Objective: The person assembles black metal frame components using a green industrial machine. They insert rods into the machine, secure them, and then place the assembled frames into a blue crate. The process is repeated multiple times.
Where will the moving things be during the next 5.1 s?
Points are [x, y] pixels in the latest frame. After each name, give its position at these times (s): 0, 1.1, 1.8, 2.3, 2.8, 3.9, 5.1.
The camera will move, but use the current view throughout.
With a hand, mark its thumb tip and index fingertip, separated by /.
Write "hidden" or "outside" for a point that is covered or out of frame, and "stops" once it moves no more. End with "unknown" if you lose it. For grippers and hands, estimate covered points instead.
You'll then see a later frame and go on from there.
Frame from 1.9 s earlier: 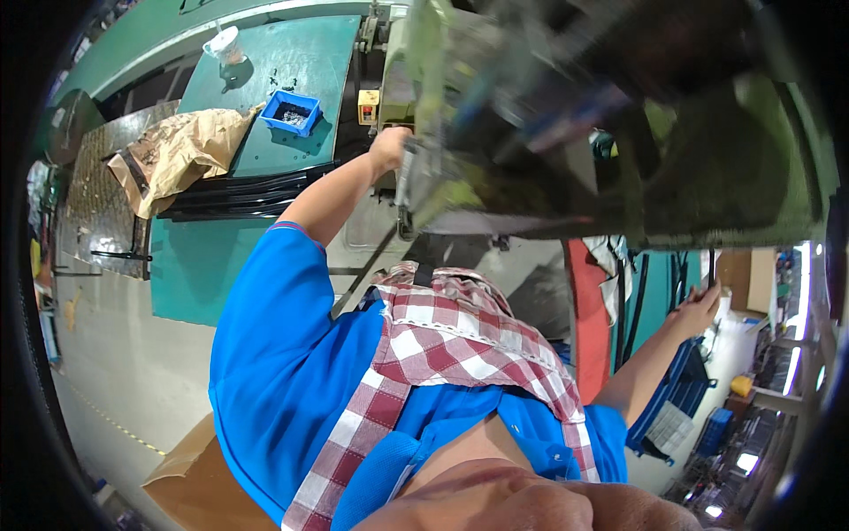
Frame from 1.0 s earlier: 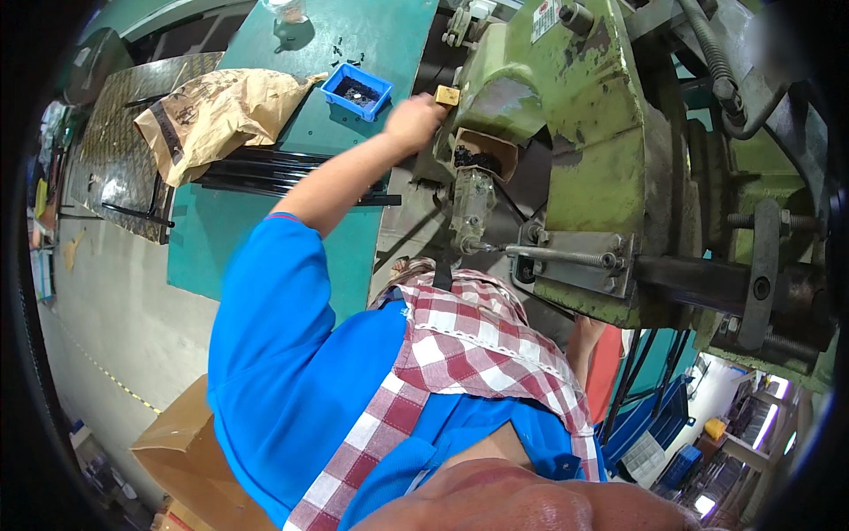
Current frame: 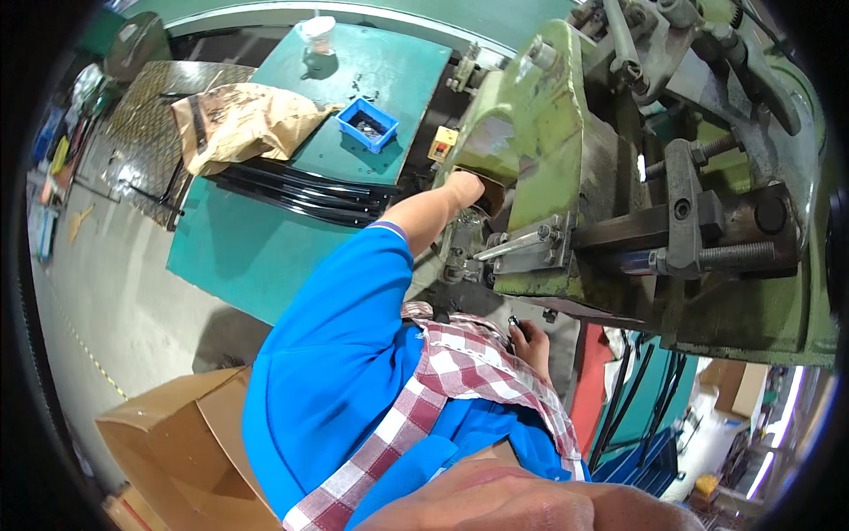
black metal crossbar with end brackets: [516, 327] [514, 331] [517, 333] [518, 337] [516, 335] [513, 303] [506, 307]
left hand: [471, 193]/[467, 193] [470, 197]/[470, 192] [480, 199]/[477, 200] [476, 203]/[474, 203] [482, 229]/[482, 222] [487, 283]/[480, 283] [398, 185]/[395, 172]
right hand: [513, 328]/[516, 327] [511, 328]/[513, 325] [508, 330]/[512, 326] [513, 336]/[515, 334] [506, 328]/[507, 325] [492, 298]/[494, 290] [517, 315]/[520, 308]

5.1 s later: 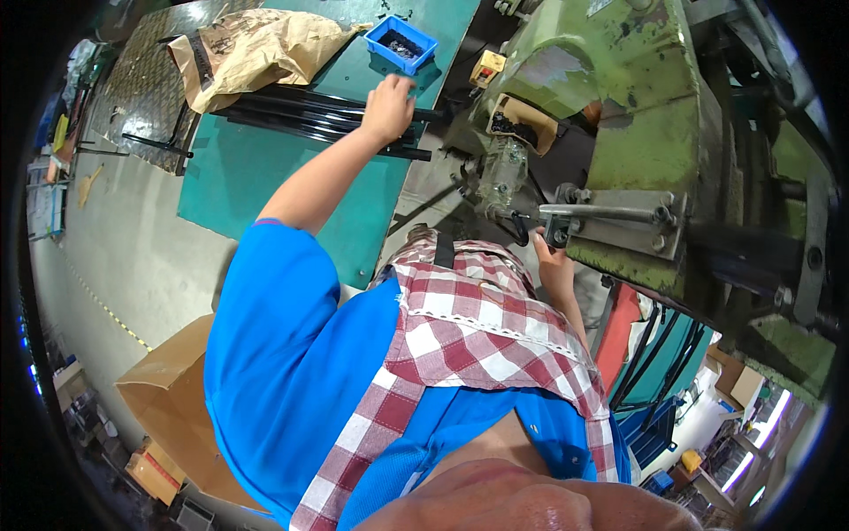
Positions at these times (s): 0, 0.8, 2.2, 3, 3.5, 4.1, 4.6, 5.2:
black metal crossbar with end brackets: [521, 228] [514, 217] [502, 217] [502, 217] hidden hidden hidden hidden
glossy black curved metal tube: [325, 135] [368, 171] [504, 201] [478, 192] [479, 189] [486, 197] [479, 190] [484, 218]
left hand: [410, 98]/[407, 85] [403, 190]/[412, 178] [484, 189]/[482, 181] [494, 196]/[465, 194] [511, 133]/[510, 130] [509, 122]/[506, 124] [505, 120]/[503, 122] [504, 115]/[500, 116]
right hand: [537, 242]/[542, 235] [531, 238]/[533, 231] [576, 243]/[573, 243] [512, 228]/[533, 205] [513, 221]/[525, 219] [514, 243]/[524, 224] [513, 235]/[524, 223] [527, 251]/[537, 237]

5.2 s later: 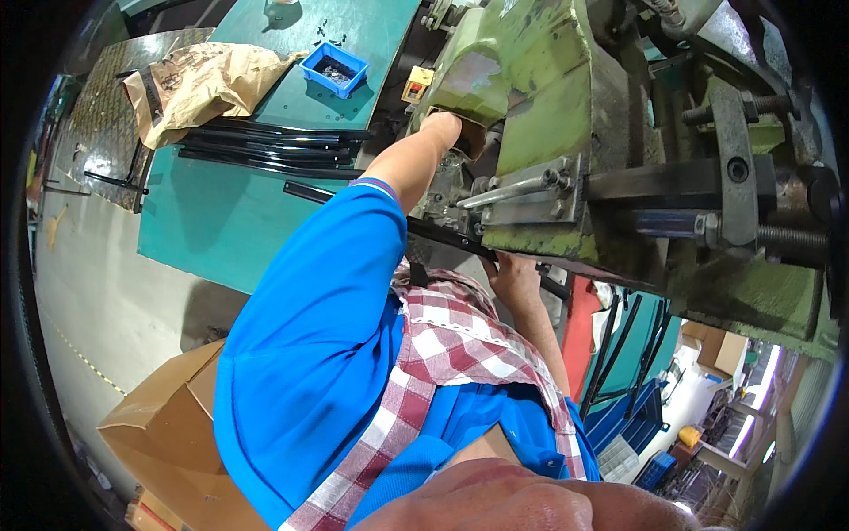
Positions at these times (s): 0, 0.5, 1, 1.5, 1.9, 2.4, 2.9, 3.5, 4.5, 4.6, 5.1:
glossy black curved metal tube: [438, 234] [439, 257] [434, 261] [430, 263] [421, 249] [420, 231] [426, 218] [429, 208] [427, 217] [427, 219] [440, 224]
left hand: [450, 130]/[447, 131] [445, 136]/[445, 136] [450, 134]/[448, 136] [445, 131]/[444, 133] [444, 190]/[441, 186] [451, 208]/[443, 202] [454, 215]/[444, 207] [459, 213]/[447, 209] [454, 224]/[441, 219] [457, 222]/[441, 221] [456, 237]/[447, 220]
right hand: [484, 261]/[493, 246] [481, 278]/[485, 261] [472, 282]/[475, 262] [471, 283]/[471, 265] [475, 269]/[473, 251] [479, 250]/[478, 230] [461, 230]/[465, 207] [464, 231]/[474, 204] [493, 214]/[479, 201] [469, 230]/[472, 207] [485, 231]/[484, 209]

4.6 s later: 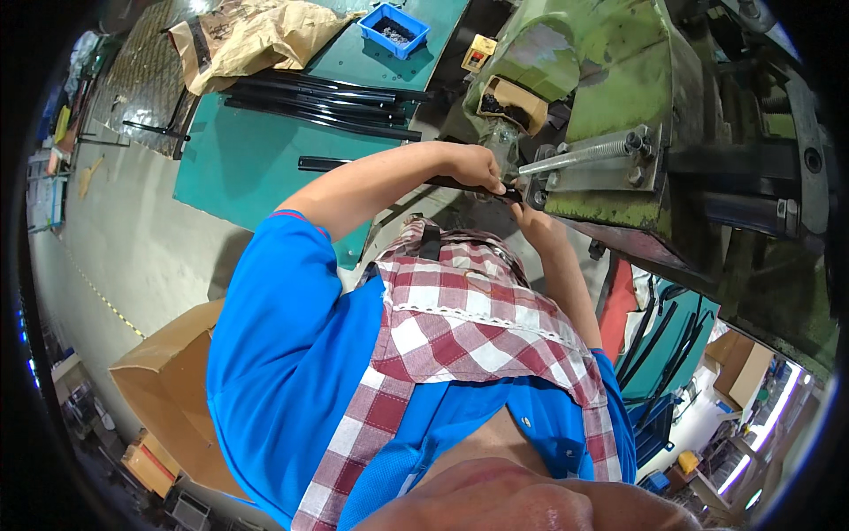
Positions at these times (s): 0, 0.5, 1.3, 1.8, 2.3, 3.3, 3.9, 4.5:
black metal crossbar with end brackets: hidden hidden hidden [559, 231] [553, 258] [525, 264] [512, 272] [504, 262]
glossy black curved metal tube: [471, 185] [484, 192] [475, 199] [508, 206] [485, 210] [441, 198] [459, 224] [446, 235]
left hand: [501, 191]/[485, 189] [499, 206]/[491, 189] [492, 223]/[481, 207] [513, 225]/[496, 213] [474, 214]/[448, 216] [420, 36]/[410, 14] [509, 123]/[506, 123] [490, 110]/[486, 111]
right hand: [513, 203]/[519, 180] [529, 206]/[531, 184] [555, 241]/[562, 230] [543, 254]/[545, 250] [603, 298]/[586, 285] [526, 284]/[534, 278] [518, 290]/[527, 279] [512, 278]/[516, 266]

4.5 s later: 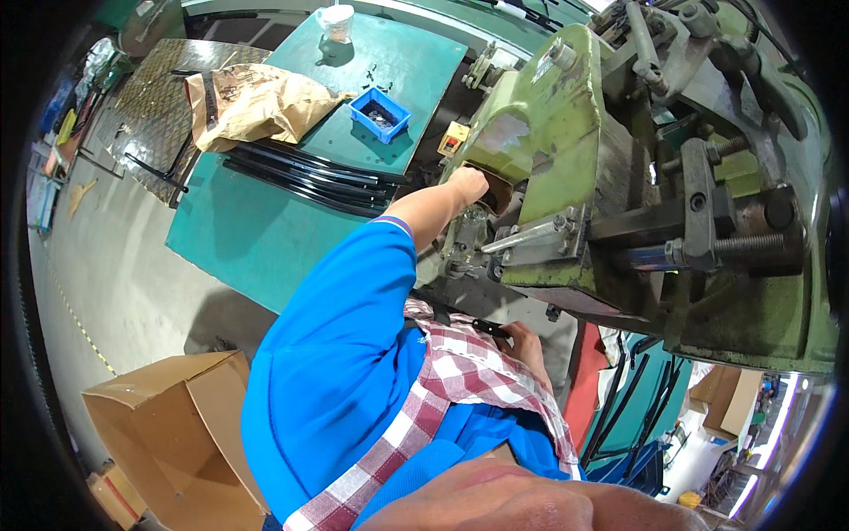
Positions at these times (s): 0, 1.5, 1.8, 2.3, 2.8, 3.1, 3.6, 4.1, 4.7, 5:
black metal crossbar with end brackets: [491, 328] [490, 323] [487, 327] [499, 320] [508, 319] [521, 303] [502, 282] [510, 283] [510, 283] [501, 283]
glossy black curved metal tube: [438, 305] [433, 288] [433, 297] [431, 294] [441, 301] [456, 296] [423, 247] [469, 281] [452, 262] [446, 259]
left hand: [475, 190]/[471, 191] [481, 192]/[479, 192] [481, 190]/[478, 191] [465, 212]/[469, 210] [453, 248]/[461, 237] [460, 268]/[460, 262] [477, 261]/[474, 258] [479, 245]/[470, 240] [381, 196]/[383, 190] [350, 211]/[354, 206]
right hand: [499, 342]/[502, 330] [500, 349]/[503, 338] [502, 348]/[505, 336] [491, 334]/[492, 324] [490, 324]/[491, 315] [495, 307]/[499, 293] [496, 287]/[508, 269] [506, 297]/[515, 282] [525, 313]/[543, 302] [537, 299]/[548, 296]

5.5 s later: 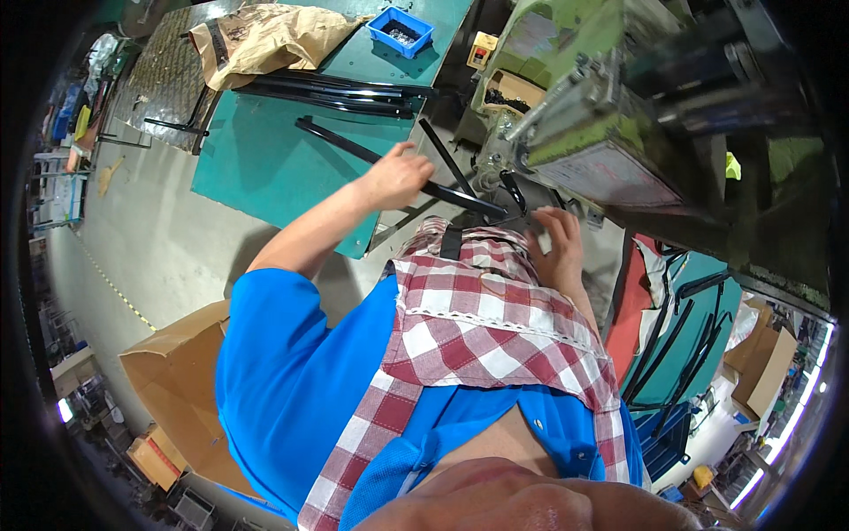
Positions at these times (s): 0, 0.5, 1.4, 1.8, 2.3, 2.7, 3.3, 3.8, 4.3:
glossy black curved metal tube: [447, 158] [447, 158] [447, 158] [447, 158] [467, 181] [472, 181] [484, 181] [468, 191] hidden
glossy black curved metal tube: [398, 170] [464, 206] [482, 161] [473, 170] [478, 175] [477, 173] [490, 184] [473, 179] [471, 161]
left hand: [412, 187]/[422, 177] [456, 204]/[453, 197] [495, 177]/[510, 165] [503, 178]/[492, 160] [517, 109]/[515, 112] [524, 107]/[521, 109] [525, 164]/[532, 152] [494, 162]/[495, 161] [502, 166]/[496, 160]
right hand: [534, 232]/[540, 217] [535, 259]/[542, 238] [549, 229]/[573, 209] [516, 206]/[527, 191] [522, 218]/[545, 196] [524, 220]/[545, 202] [543, 222]/[551, 203] [524, 207]/[524, 183] [511, 177]/[522, 160]

